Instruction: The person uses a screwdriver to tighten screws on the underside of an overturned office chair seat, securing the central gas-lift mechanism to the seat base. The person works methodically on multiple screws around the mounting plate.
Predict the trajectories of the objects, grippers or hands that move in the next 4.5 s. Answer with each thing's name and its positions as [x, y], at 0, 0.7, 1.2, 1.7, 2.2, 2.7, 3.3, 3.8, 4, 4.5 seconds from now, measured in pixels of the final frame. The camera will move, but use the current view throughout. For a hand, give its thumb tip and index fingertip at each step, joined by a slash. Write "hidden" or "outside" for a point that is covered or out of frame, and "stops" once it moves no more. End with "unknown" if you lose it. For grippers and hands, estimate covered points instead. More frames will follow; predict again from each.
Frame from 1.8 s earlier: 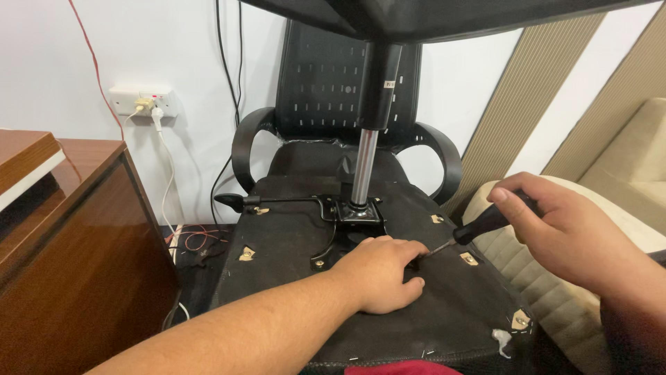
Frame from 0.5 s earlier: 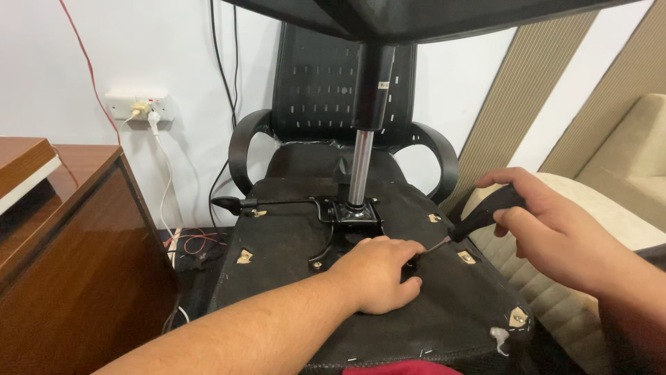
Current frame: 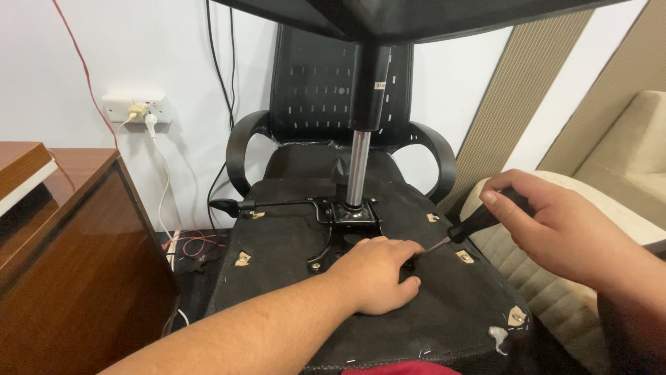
black-handled screwdriver: [476, 222] [477, 224] [471, 216] [454, 204] [392, 207] [340, 181] [275, 196] [281, 212] stops
left hand: [417, 284]/[420, 253] [417, 284]/[421, 252] [440, 270]/[438, 229] [465, 218]/[450, 172] [398, 208]/[394, 177] [350, 178]/[336, 136] [282, 200]/[269, 138] [291, 207]/[271, 161] stops
right hand: [494, 205]/[492, 202] [497, 201]/[495, 206] [483, 207]/[480, 189] [478, 215]/[457, 170] [426, 280]/[412, 229] [428, 282]/[410, 249] stops

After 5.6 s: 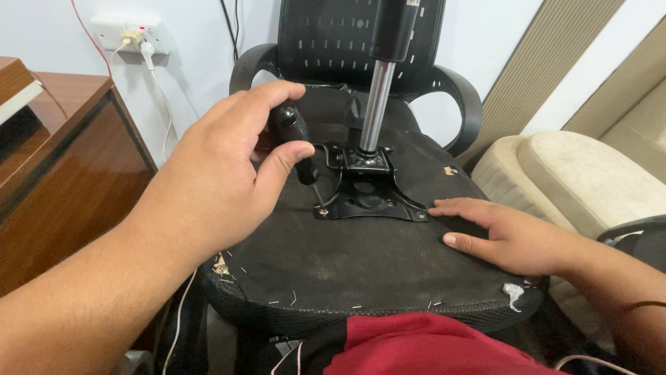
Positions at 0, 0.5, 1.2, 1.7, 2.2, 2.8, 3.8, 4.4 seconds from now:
black-handled screwdriver: [303, 156] [303, 157] [303, 157] [305, 157] [331, 142] [332, 155] [344, 132] [331, 134]
left hand: [307, 151]/[297, 91] [310, 154]/[299, 93] [307, 152]/[299, 92] [312, 150]/[313, 101] [359, 106]/[324, 82] [380, 100]/[381, 110] [394, 66]/[400, 60] [349, 67]/[360, 80]

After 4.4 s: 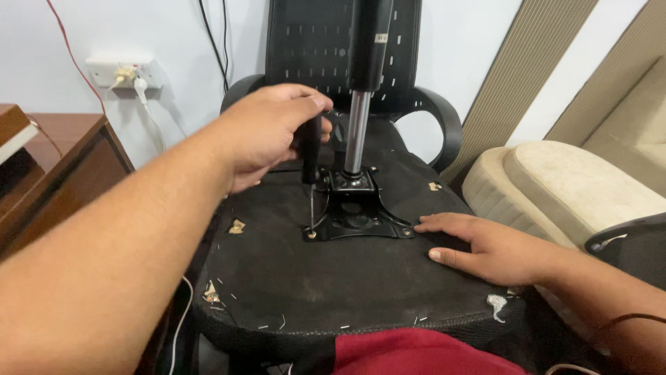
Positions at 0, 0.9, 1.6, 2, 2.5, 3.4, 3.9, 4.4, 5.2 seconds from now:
black-handled screwdriver: [310, 159] [300, 169] [302, 168] [305, 167] [321, 161] [308, 164] [315, 171] [311, 170] [309, 172]
left hand: [321, 99]/[333, 109] [334, 111]/[343, 103] [327, 116]/[289, 129] [335, 103]/[343, 103] [336, 116]/[346, 106] [315, 91]/[330, 95] [347, 132]/[310, 129] [336, 101]/[333, 108] [340, 113]/[326, 123]

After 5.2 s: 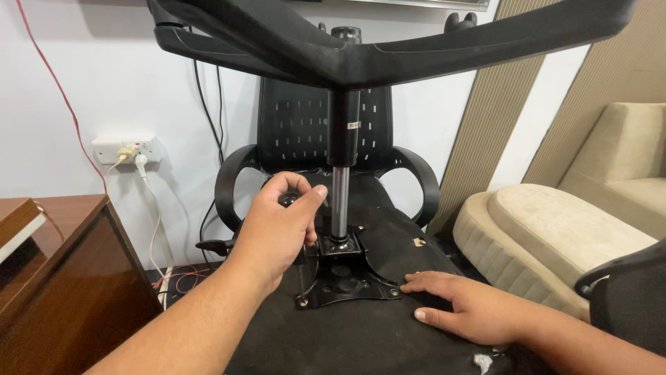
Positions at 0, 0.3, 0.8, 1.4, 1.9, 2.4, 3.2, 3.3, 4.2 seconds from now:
left hand: [322, 191]/[311, 198] [307, 180]/[327, 185] [332, 200]/[318, 204] [327, 197]/[318, 199] [343, 199]/[334, 210] [331, 196]/[314, 201] [310, 183]/[311, 198] [292, 181]/[312, 195] [316, 194]/[320, 185]

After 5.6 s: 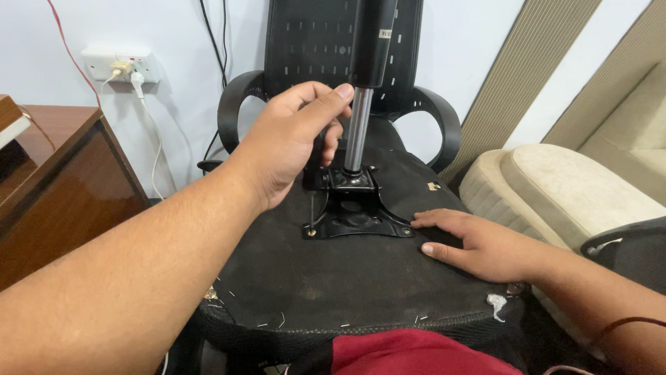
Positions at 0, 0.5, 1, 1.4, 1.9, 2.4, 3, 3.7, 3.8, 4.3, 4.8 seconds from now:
black-handled screwdriver: [312, 164] [324, 165] [307, 166] [319, 162] [308, 162] [317, 166] [308, 158] [302, 155] [303, 158] [297, 163] [318, 169]
left hand: [344, 93]/[344, 117] [350, 116]/[344, 110] [325, 92]/[321, 124] [320, 100]/[329, 116] [321, 94]/[316, 94] [345, 121]/[328, 120] [308, 90]/[329, 99] [294, 81]/[315, 90] [292, 82]/[327, 94] [315, 105]/[307, 95] [353, 123]/[334, 109]

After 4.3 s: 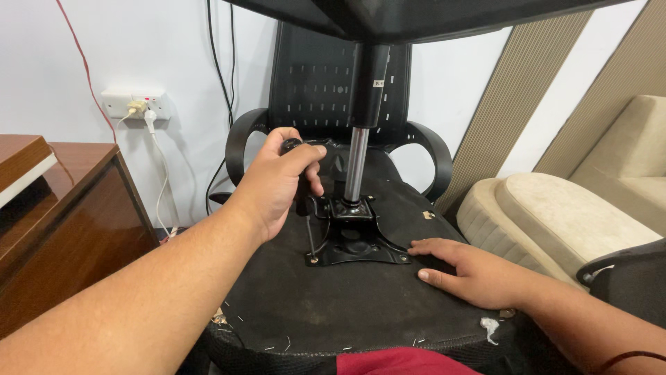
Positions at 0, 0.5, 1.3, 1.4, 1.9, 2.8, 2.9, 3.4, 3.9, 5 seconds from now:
black-handled screwdriver: [302, 196] [321, 202] [323, 200] [310, 200] [310, 193] [313, 196] [328, 197] [311, 204] [302, 192] [331, 202]
left hand: [319, 145]/[311, 136] [353, 162]/[335, 148] [356, 157]/[339, 156] [343, 152]/[327, 149] [309, 134]/[334, 141] [343, 141]/[331, 135] [357, 145]/[354, 138] [335, 158]/[317, 169] [289, 126]/[316, 146] [362, 167]/[349, 160]

